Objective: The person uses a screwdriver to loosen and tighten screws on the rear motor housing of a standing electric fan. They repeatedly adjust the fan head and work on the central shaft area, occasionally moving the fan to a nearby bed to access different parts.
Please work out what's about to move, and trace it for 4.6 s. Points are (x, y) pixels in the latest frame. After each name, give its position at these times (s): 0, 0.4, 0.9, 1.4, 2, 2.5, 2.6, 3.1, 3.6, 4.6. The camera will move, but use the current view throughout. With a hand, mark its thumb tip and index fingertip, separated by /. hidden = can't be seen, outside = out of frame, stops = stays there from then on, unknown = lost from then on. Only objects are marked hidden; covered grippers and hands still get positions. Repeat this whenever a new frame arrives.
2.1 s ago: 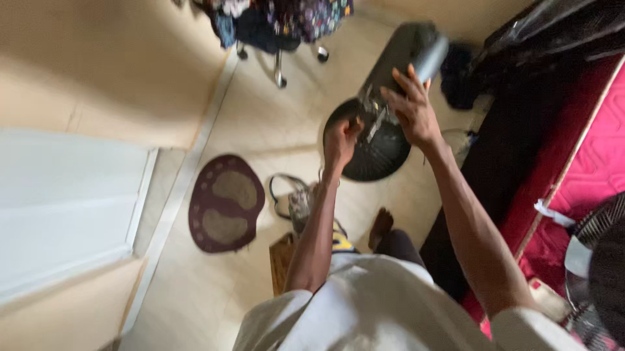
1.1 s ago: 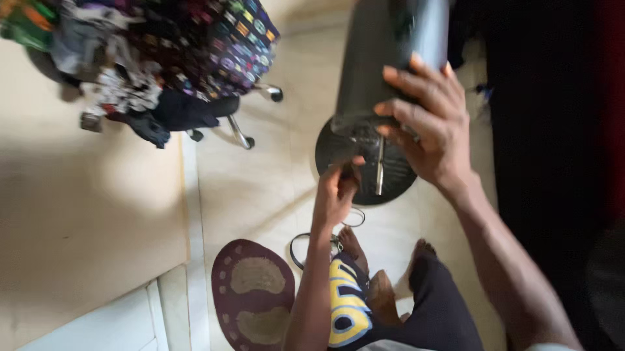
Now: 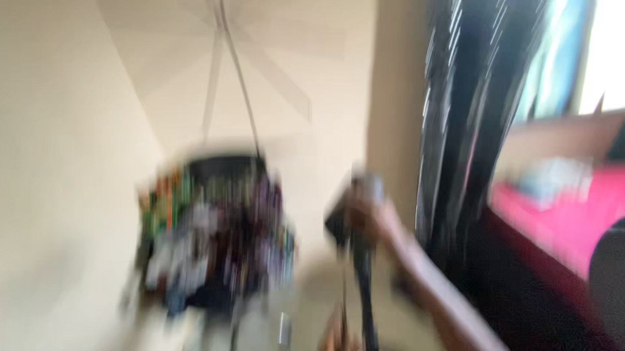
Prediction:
red-handled screwdriver: (344, 314) outside outside (351, 335) (354, 348) stops
standing fan with grey motor head: (355, 210) (350, 258) (366, 259) (369, 259) stops
left hand: (357, 290)/(345, 265) outside/(330, 347) outside/(349, 347) (355, 347)/(346, 339) outside/(350, 343) stops
right hand: (354, 213)/(349, 207) (348, 271)/(340, 255) (366, 272)/(352, 244) (369, 287)/(358, 249) (372, 285)/(362, 246) stops

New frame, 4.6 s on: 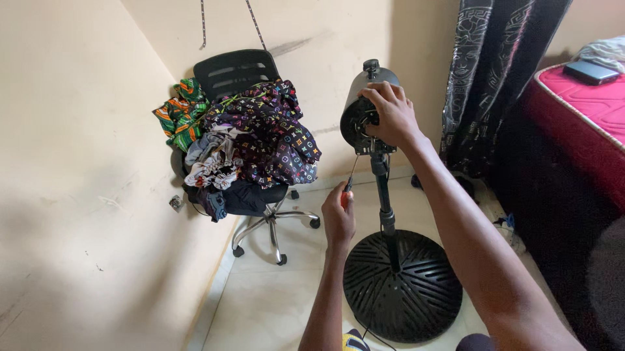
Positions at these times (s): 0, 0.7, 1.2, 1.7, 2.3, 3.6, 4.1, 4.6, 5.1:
red-handled screwdriver: (350, 182) (351, 178) (347, 180) (356, 180) (354, 171) (347, 168) (343, 175) (343, 174) (349, 172)
left hand: (349, 191)/(345, 182) (350, 185)/(350, 181) (351, 185)/(344, 183) (356, 188)/(355, 192) (353, 177)/(358, 181) (335, 177)/(346, 185) (341, 185)/(338, 192) (339, 184)/(343, 189) (338, 181)/(350, 196)
right hand: (371, 131)/(361, 94) (371, 132)/(360, 95) (371, 130)/(363, 92) (367, 136)/(359, 95) (368, 122)/(360, 87) (351, 167)/(341, 175) (342, 170)/(344, 178) (346, 173)/(337, 176) (347, 170)/(337, 179)

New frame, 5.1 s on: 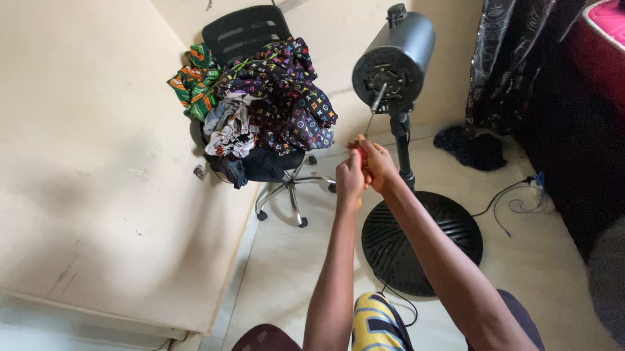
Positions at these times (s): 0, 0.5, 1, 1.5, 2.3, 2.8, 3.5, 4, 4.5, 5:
red-handled screwdriver: (364, 141) (358, 147) (359, 141) (354, 139) (356, 143) (356, 134) (357, 140) (360, 147) (356, 144) (352, 149)
left hand: (353, 151)/(366, 166) (355, 154)/(355, 157) (349, 146)/(357, 156) (343, 144)/(356, 158) (345, 144)/(351, 165) (348, 142)/(347, 150) (349, 147)/(357, 161) (360, 155)/(349, 150) (346, 147)/(344, 149) (347, 155)/(340, 151)
right hand: (363, 140)/(352, 149) (357, 142)/(358, 152) (364, 141)/(352, 146) (360, 140)/(351, 150) (363, 139)/(354, 143) (355, 129)/(355, 139) (362, 132)/(357, 141) (378, 122)/(369, 123) (376, 119)/(370, 119) (373, 118)/(371, 123)

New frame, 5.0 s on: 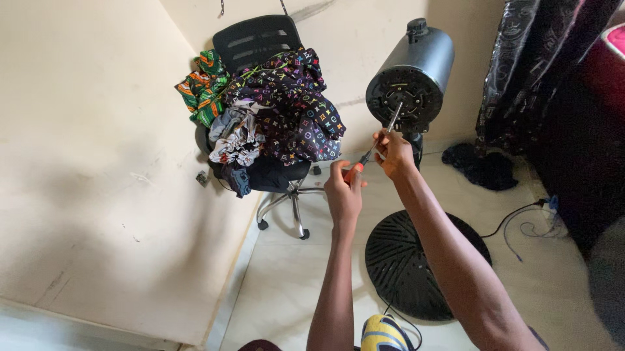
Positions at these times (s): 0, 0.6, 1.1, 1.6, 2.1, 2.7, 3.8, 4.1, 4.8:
red-handled screwdriver: (363, 161) (362, 170) (382, 169) (409, 159) (398, 163) (399, 167) (409, 159) (410, 156) (420, 154)
left hand: (358, 169)/(351, 164) (350, 173)/(347, 175) (374, 175)/(369, 171) (410, 175)/(401, 163) (396, 178)/(389, 166) (397, 178)/(392, 169) (412, 172)/(405, 162) (414, 170)/(405, 159) (427, 160)/(419, 164)
right hand: (386, 129)/(383, 135) (384, 127)/(388, 136) (419, 144)/(413, 143) (423, 141)/(410, 147) (463, 124)/(434, 139) (451, 111)/(425, 133) (416, 134)/(405, 147) (417, 130)/(406, 144) (427, 134)/(418, 143)

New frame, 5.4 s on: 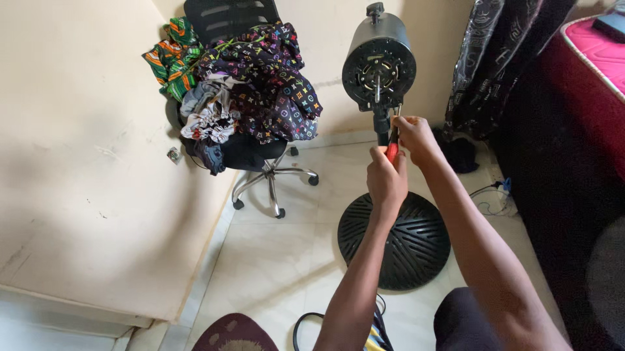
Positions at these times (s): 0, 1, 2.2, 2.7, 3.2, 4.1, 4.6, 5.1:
left hand: (403, 151)/(390, 151) (384, 148)/(403, 151) (388, 147)/(401, 149) (385, 152)/(393, 146) (389, 147)/(397, 155) (385, 151)/(398, 159) (391, 149)/(398, 155) (381, 148)/(402, 161)
right hand: (397, 118)/(395, 131) (396, 126)/(387, 144) (399, 128)/(395, 144) (392, 131)/(390, 149) (387, 126)/(389, 146) (391, 134)/(383, 154) (393, 132)/(390, 148) (395, 136)/(389, 152)

